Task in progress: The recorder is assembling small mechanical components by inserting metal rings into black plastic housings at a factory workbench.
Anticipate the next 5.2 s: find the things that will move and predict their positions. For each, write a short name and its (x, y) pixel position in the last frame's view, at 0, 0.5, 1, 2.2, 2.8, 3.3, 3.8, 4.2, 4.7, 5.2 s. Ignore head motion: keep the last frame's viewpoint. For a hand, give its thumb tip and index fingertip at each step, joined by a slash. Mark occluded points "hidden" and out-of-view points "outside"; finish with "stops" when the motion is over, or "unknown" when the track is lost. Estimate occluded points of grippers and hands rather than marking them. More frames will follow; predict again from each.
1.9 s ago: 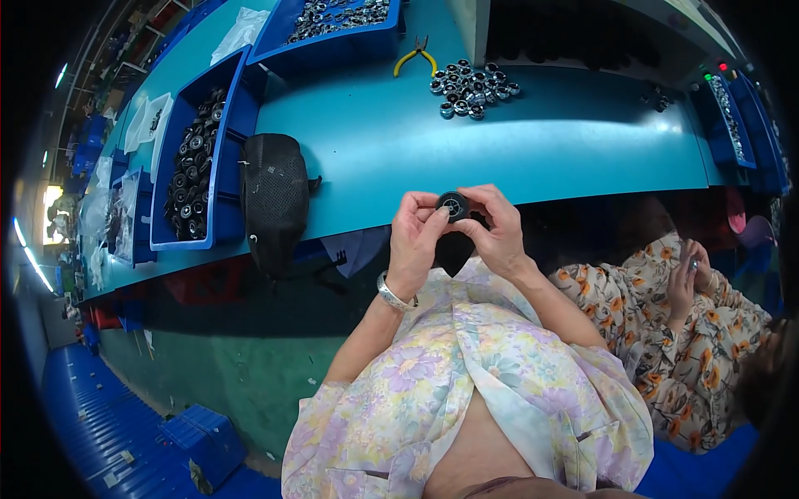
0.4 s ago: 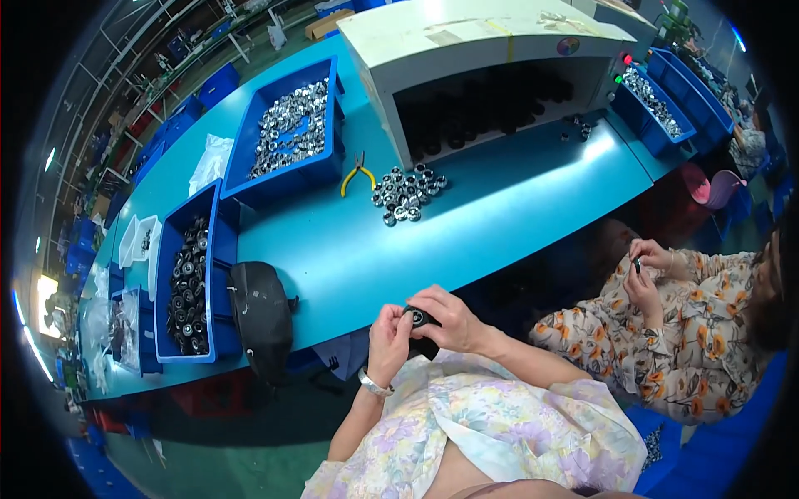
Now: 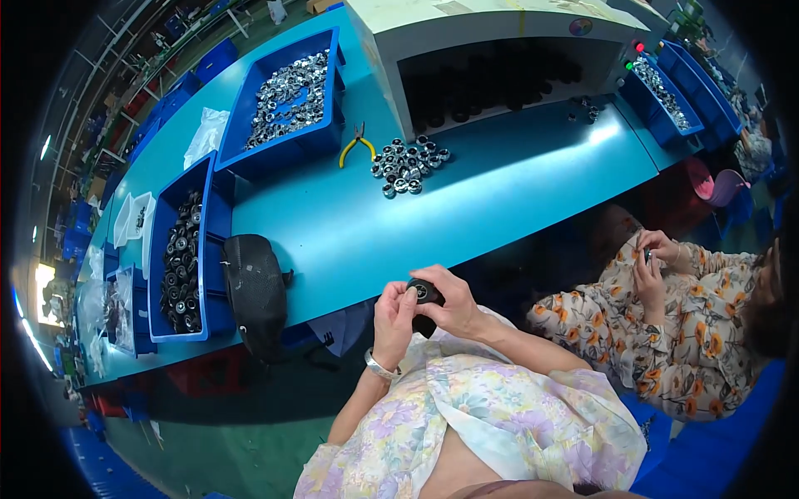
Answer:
black wheel with chrome hub: (422, 293) (422, 287) (419, 294) (422, 294) (217, 253) hidden hidden hidden hidden hidden
left hand: (412, 290)/(413, 290) (414, 288)/(415, 289) (404, 291)/(414, 295) (437, 307)/(417, 282) (247, 260)/(216, 246) (380, 260)/(366, 231) (391, 257)/(378, 234) (388, 262)/(379, 241) (389, 262)/(379, 241) (401, 242)/(395, 227)
right hand: (415, 310)/(414, 275) (420, 307)/(413, 275) (418, 317)/(413, 283) (445, 269)/(407, 294) (446, 287)/(418, 311) (425, 316)/(413, 318) (457, 130)/(455, 132) (432, 54)/(432, 37) (442, 42)/(443, 26) (456, 159)/(449, 147)

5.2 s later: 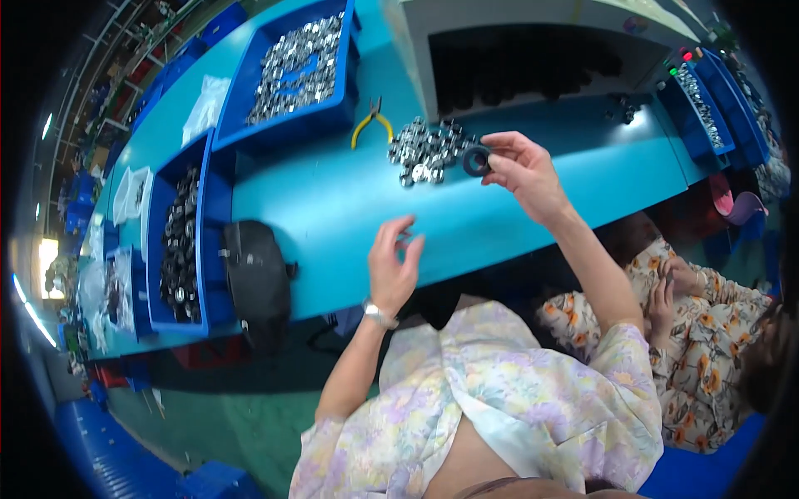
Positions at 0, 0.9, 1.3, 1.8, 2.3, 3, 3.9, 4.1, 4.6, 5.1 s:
black ring-shaped housing: (477, 161) (423, 293) (398, 282) (393, 263) (408, 260) (413, 282) (424, 296) (423, 282) (413, 278) (410, 285)
chrome metal hub ring: (436, 176) (436, 176) (436, 176) (443, 176) (430, 251) (418, 287) (424, 302) (422, 287) (413, 283) (408, 289)
left hand: (419, 240)/(412, 222) (430, 307)/(418, 307) (410, 293)/(399, 297) (398, 273)/(394, 268) (407, 267)/(402, 246) (420, 294)/(415, 267) (420, 306)/(415, 286) (416, 289)/(414, 274) (410, 280)/(407, 267) (404, 287)/(401, 268)
right hand: (490, 155)/(483, 139) (429, 289)/(421, 286) (443, 245)/(438, 235) (439, 184)/(448, 173) (436, 256)/(431, 240) (425, 298)/(424, 282) (428, 301)/(426, 289) (426, 282)/(424, 276) (419, 281)/(417, 274) (421, 301)/(411, 267)

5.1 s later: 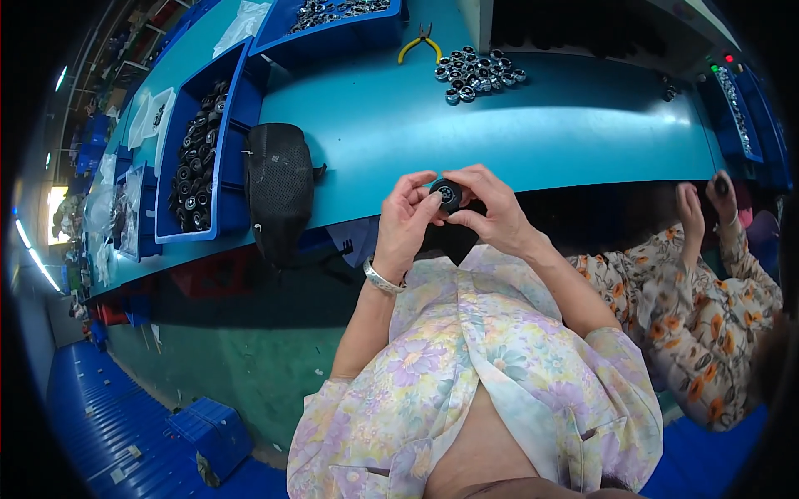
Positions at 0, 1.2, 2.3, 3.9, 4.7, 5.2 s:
black ring-shaped housing: (446, 195) (448, 211) (467, 215) (466, 227) hidden hidden
chrome metal hub ring: (444, 196) (449, 214) (467, 216) hidden hidden hidden
left hand: (439, 196)/(437, 178) (445, 214)/(439, 201) (482, 240)/(466, 197) (466, 247)/(470, 214) (205, 151)/(174, 136) (432, 182)/(430, 162)
right hand: (454, 213)/(450, 174) (459, 222)/(456, 194) (492, 213)/(454, 212) (465, 246)/(461, 210) (491, 234)/(486, 217) (463, 247)/(462, 236)

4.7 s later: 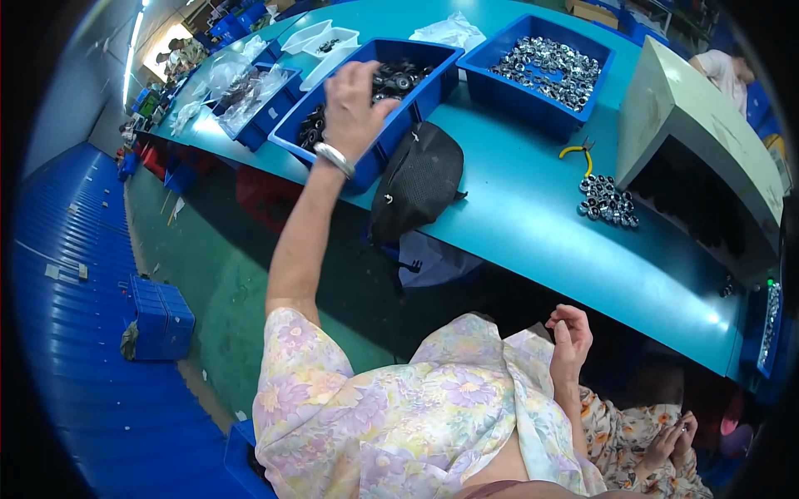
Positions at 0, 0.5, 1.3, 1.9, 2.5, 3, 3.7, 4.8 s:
chrome metal hub ring: (633, 222) (633, 222) (637, 226) (606, 264) (563, 298) (606, 288) (654, 273) (663, 275)
left hand: (410, 104)/(400, 70) (537, 259)/(548, 244) (530, 252)/(536, 238) (553, 267)/(559, 250) (552, 304)/(574, 289) (583, 299)/(616, 284) (636, 191)/(637, 190) (640, 243)/(638, 251)
right hand: (560, 323)/(562, 310) (533, 321)/(535, 312) (632, 233)/(636, 219) (605, 267)/(601, 266) (566, 299)/(556, 302) (598, 288)/(597, 284) (651, 272)/(652, 266) (664, 276)/(661, 268)

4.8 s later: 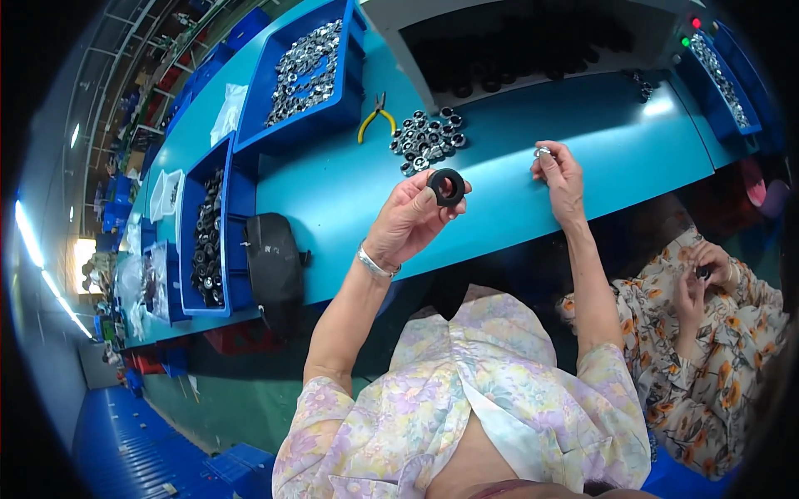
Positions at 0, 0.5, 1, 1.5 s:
chrome metal hub ring: (542, 152) (471, 239) (454, 265) (436, 291)
black ring-shaped housing: (446, 187) (422, 232) (427, 264) (398, 263)
left hand: (431, 192)/(455, 186) (436, 252)/(411, 241) (443, 285)/(420, 241) (387, 258)/(408, 265)
right hand: (544, 152)/(536, 146) (480, 223)/(460, 225) (441, 254)/(433, 262) (437, 264)/(419, 276)

